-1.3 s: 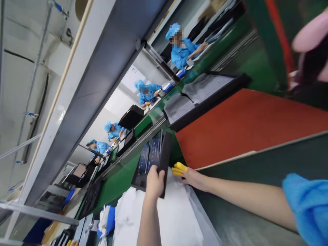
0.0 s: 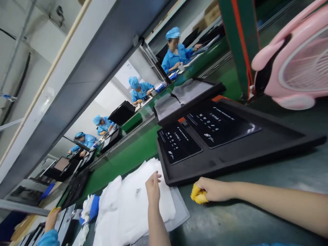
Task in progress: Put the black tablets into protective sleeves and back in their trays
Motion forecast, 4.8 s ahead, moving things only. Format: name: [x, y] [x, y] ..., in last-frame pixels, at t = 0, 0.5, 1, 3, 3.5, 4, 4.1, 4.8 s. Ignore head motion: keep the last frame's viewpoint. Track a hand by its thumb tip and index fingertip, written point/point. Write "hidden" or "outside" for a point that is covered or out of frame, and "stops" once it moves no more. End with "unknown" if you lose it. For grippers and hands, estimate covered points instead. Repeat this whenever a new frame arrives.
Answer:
black tablet: [221, 123] [221, 123] [221, 123] hidden [220, 150] [211, 190] [210, 192] [193, 188]
translucent white protective sleeve: [143, 198] [143, 198] [143, 198] [183, 205] [181, 218] [177, 215] [163, 202] [187, 189]
right hand: [198, 204]/[197, 209] [197, 198]/[205, 206] [201, 173]/[198, 169] unknown

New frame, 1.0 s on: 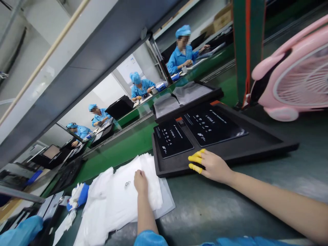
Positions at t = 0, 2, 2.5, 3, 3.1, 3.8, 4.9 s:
black tablet: [214, 124] hidden [211, 148] [198, 183] [197, 184] [182, 181] hidden
translucent white protective sleeve: [134, 191] [173, 194] [170, 209] [167, 206] [156, 193] [181, 182] hidden
left hand: [140, 172]/[143, 175] [186, 172]/[185, 182] [187, 186]/[184, 193] [150, 184]/[152, 195] [149, 182]/[148, 196] [222, 170]/[215, 184] unknown

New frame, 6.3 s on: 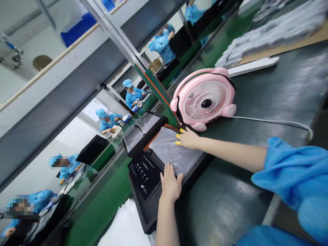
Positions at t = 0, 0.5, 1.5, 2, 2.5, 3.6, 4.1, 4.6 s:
black tablet: [176, 150] [163, 148] stops
black tablet: [146, 173] [146, 173] [139, 169] [134, 167] [168, 179] [178, 177] [178, 167] [182, 167]
translucent white protective sleeve: [176, 150] [163, 148] stops
translucent white protective sleeve: [126, 228] [126, 228] [126, 228] outside outside outside outside outside
left hand: [179, 174]/[170, 165] [172, 189]/[167, 176] unknown
right hand: [173, 144]/[173, 140] [177, 150]/[173, 143] unknown

